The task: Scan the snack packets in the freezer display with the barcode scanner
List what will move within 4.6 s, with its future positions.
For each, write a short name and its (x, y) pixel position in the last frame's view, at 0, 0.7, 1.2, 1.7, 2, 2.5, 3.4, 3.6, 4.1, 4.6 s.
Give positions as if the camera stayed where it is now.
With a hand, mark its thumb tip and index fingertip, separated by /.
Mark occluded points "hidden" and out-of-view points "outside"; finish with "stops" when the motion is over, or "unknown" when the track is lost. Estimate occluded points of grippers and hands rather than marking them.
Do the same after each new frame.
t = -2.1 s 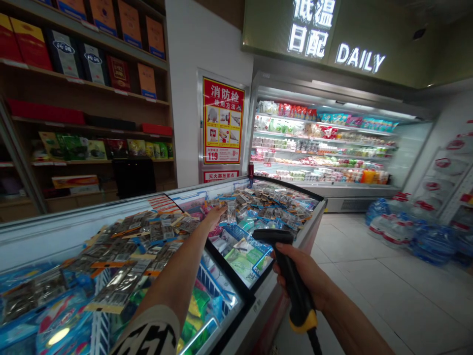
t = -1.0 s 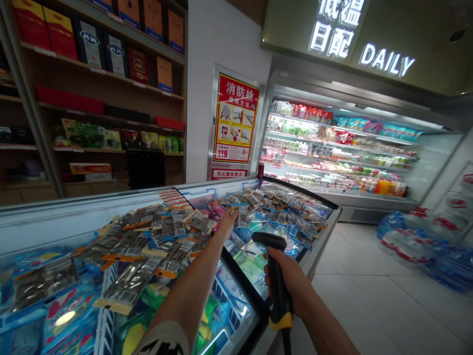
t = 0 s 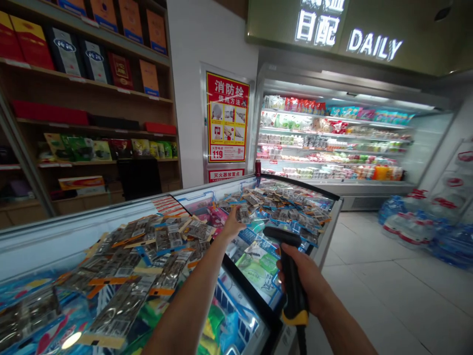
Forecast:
black and yellow barcode scanner: (290, 273) (292, 267) (289, 268) (308, 262) (309, 266) (318, 260) (321, 261) (321, 264) stops
clear snack packet with blue header: (240, 213) (243, 214) (245, 215) (220, 206) (164, 221) hidden hidden hidden hidden hidden
right hand: (281, 244)/(278, 251) (282, 239)/(277, 247) (279, 240)/(276, 250) (297, 238)/(295, 246) (298, 239)/(296, 246) (309, 236)/(306, 244) (310, 238)/(310, 248) stops

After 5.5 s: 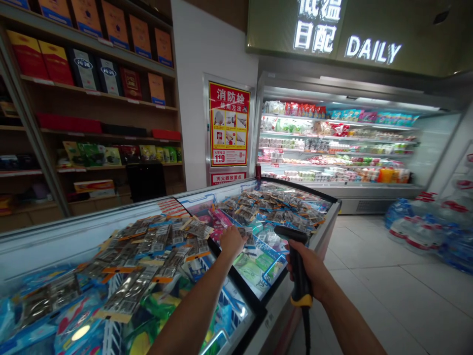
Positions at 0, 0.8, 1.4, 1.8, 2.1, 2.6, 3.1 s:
black and yellow barcode scanner: (297, 264) (286, 270) (276, 275) (253, 253) (236, 242) (233, 259) (232, 261)
clear snack packet with blue header: (245, 236) (234, 222) (230, 219) (219, 213) (210, 205) stops
left hand: (247, 236)/(238, 230) (231, 223)/(229, 220) (228, 221)/(225, 216) (225, 217)/(223, 213) (210, 208)/(206, 204) stops
right hand: (288, 240)/(285, 248) (278, 244)/(274, 251) (268, 245)/(266, 257) (248, 233)/(247, 241) (233, 226)/(233, 238) (229, 236)/(228, 245) (224, 239)/(224, 244)

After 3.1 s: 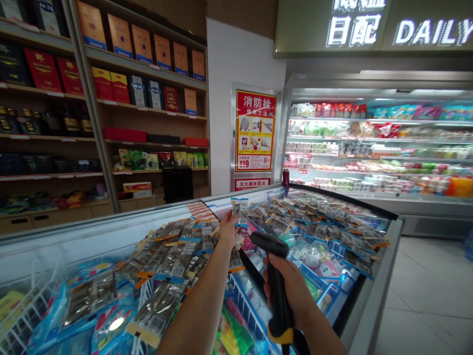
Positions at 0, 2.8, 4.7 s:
black and yellow barcode scanner: (276, 284) (310, 244) (328, 254)
clear snack packet with blue header: (239, 212) (209, 222) hidden
left hand: (239, 215)/(235, 208) (204, 212)/(203, 206) (268, 228)/(270, 226)
right hand: (266, 254)/(263, 258) (304, 226)/(304, 233) (318, 232)/(313, 239)

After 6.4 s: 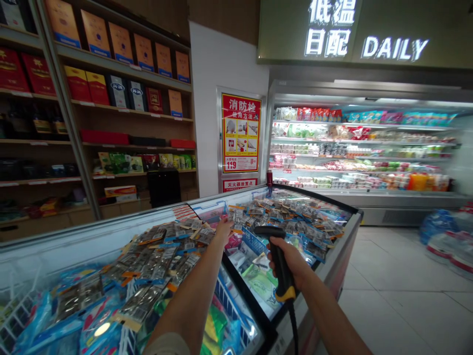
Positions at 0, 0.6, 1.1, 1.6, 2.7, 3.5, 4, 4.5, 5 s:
black and yellow barcode scanner: (279, 260) (284, 239) (287, 239) (286, 241) (289, 249) (282, 258) (275, 261) stops
clear snack packet with blue header: (236, 218) (171, 225) hidden hidden hidden hidden hidden hidden hidden
clear snack packet with blue header: hidden hidden hidden hidden (251, 241) (238, 217) (232, 215) stops
left hand: (234, 223)/(233, 219) (166, 220)/(158, 221) (239, 215)/(236, 210) (243, 222)/(244, 219) (251, 233)/(245, 234) (235, 217)/(235, 219) (228, 215)/(227, 216) (228, 215)/(227, 216) (229, 215)/(230, 214)
right hand: (271, 237)/(269, 248) (279, 224)/(277, 231) (283, 225)/(282, 231) (281, 226)/(278, 233) (284, 231)/(282, 238) (273, 237)/(272, 246) (267, 239)/(264, 248) stops

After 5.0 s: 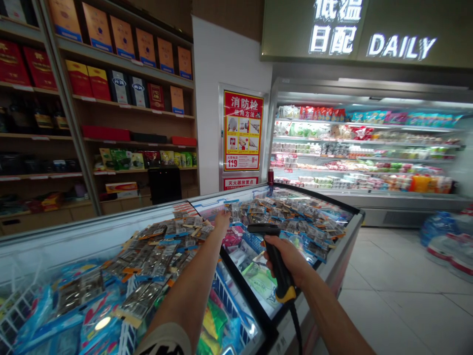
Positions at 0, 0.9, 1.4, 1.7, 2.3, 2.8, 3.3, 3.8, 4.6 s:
black and yellow barcode scanner: (274, 258) (271, 256) (269, 258) (272, 261) (276, 263) (272, 262) (284, 257) (285, 253) (305, 256)
clear snack packet with blue header: (234, 211) (233, 212) (233, 213) (232, 213) (232, 213) (232, 214) (238, 221) hidden hidden
clear snack packet with blue header: hidden hidden hidden hidden hidden hidden hidden (242, 216) (254, 241)
left hand: (230, 213)/(231, 212) (229, 213)/(229, 210) (229, 213)/(230, 211) (229, 214)/(231, 211) (226, 213)/(228, 212) (226, 213)/(227, 211) (247, 229)/(238, 215) (241, 230)/(240, 210) (259, 248)/(255, 247)
right hand: (266, 236)/(263, 246) (261, 233)/(260, 243) (259, 235)/(258, 246) (263, 237)/(262, 248) (267, 239)/(265, 249) (264, 238)/(263, 249) (275, 235)/(274, 244) (276, 235)/(275, 243) (295, 234)/(292, 242)

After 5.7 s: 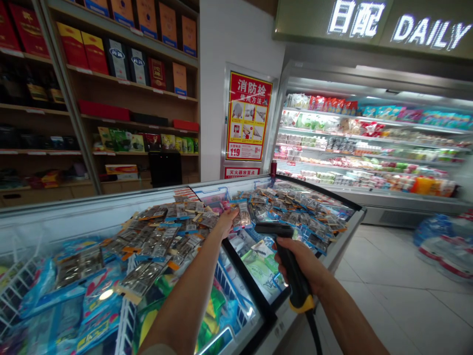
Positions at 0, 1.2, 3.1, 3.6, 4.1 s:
black and yellow barcode scanner: (288, 263) (303, 247) (286, 233) (286, 236) (309, 237)
clear snack packet with blue header: (241, 213) (242, 213) (248, 198) (244, 199) (184, 206)
left hand: (241, 208)/(241, 210) (240, 207)/(243, 209) (250, 192)/(249, 191) (245, 191)/(245, 189) (185, 196)/(184, 199)
right hand: (278, 238)/(275, 248) (284, 222)/(285, 234) (281, 214)/(279, 221) (278, 217)/(276, 226) (302, 218)/(300, 226)

